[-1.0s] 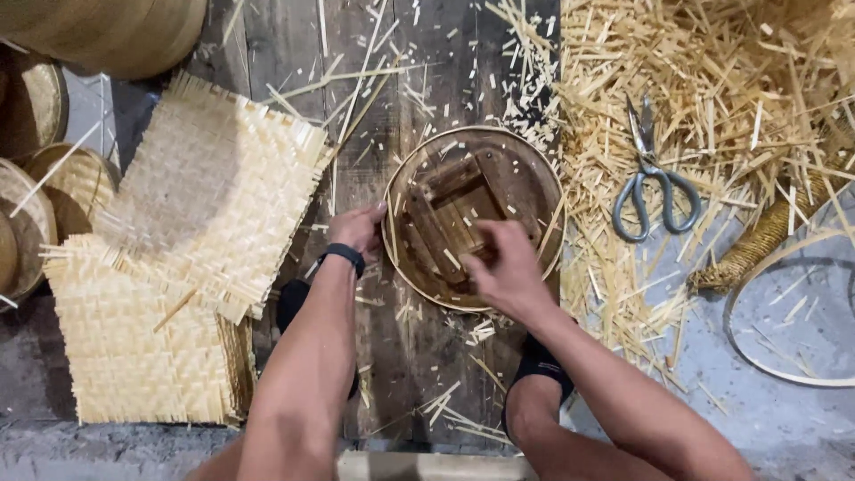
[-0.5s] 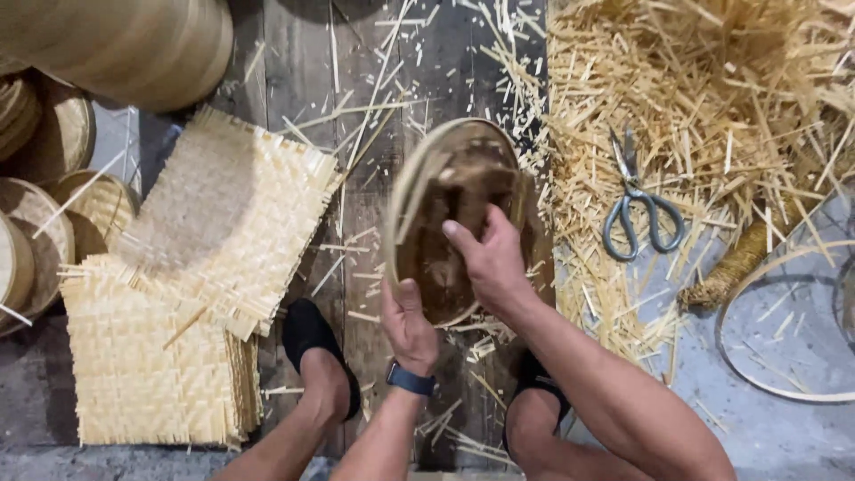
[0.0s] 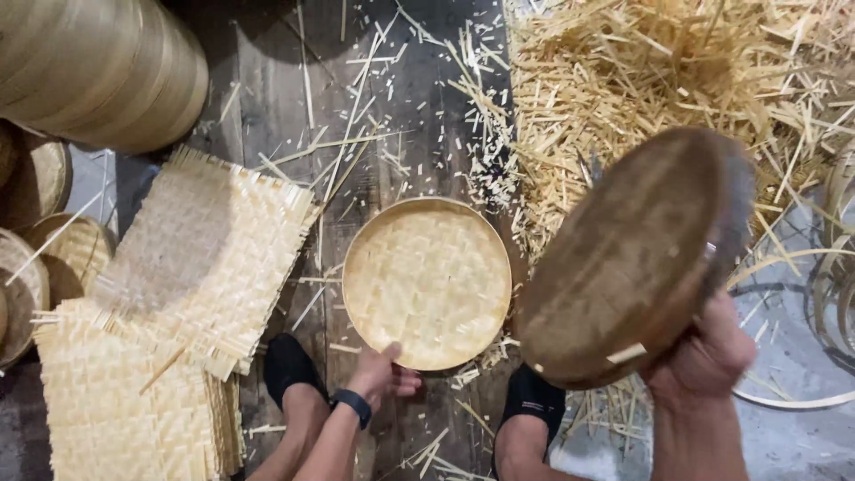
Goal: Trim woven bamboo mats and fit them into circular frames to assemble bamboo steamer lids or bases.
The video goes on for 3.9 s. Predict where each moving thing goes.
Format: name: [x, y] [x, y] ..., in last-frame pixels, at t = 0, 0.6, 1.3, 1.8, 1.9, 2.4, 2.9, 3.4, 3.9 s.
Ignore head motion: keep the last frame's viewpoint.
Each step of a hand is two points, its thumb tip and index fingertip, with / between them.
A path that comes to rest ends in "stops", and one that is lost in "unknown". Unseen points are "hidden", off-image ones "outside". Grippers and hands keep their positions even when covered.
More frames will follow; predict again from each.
round dark wooden mold: [631, 258] [631, 289] [424, 265] stops
round woven bamboo tray: [426, 283] outside hidden hidden hidden hidden hidden hidden hidden
square woven bamboo mat: [207, 258] [207, 258] [197, 249] [243, 210] [237, 205] [411, 261] [396, 253] [409, 262] [435, 277]
square woven bamboo mat: hidden hidden hidden [277, 268] [275, 254] [222, 248] stops
left hand: [391, 336]/[402, 341] [490, 223]/[497, 247] [284, 288]/[242, 260] [267, 259]/[254, 247] [246, 253]/[241, 231] [419, 357]/[408, 308] [351, 274]/[339, 273] [366, 285]/[352, 286] [458, 353]/[459, 347]
right hand: [692, 289]/[654, 253] [699, 322]/[663, 281] [518, 295]/[510, 288] [527, 289]/[516, 287] [534, 286]/[522, 286] [492, 274]/[501, 268] [487, 266]/[503, 268] [436, 313]/[440, 270] [448, 326]/[449, 294]

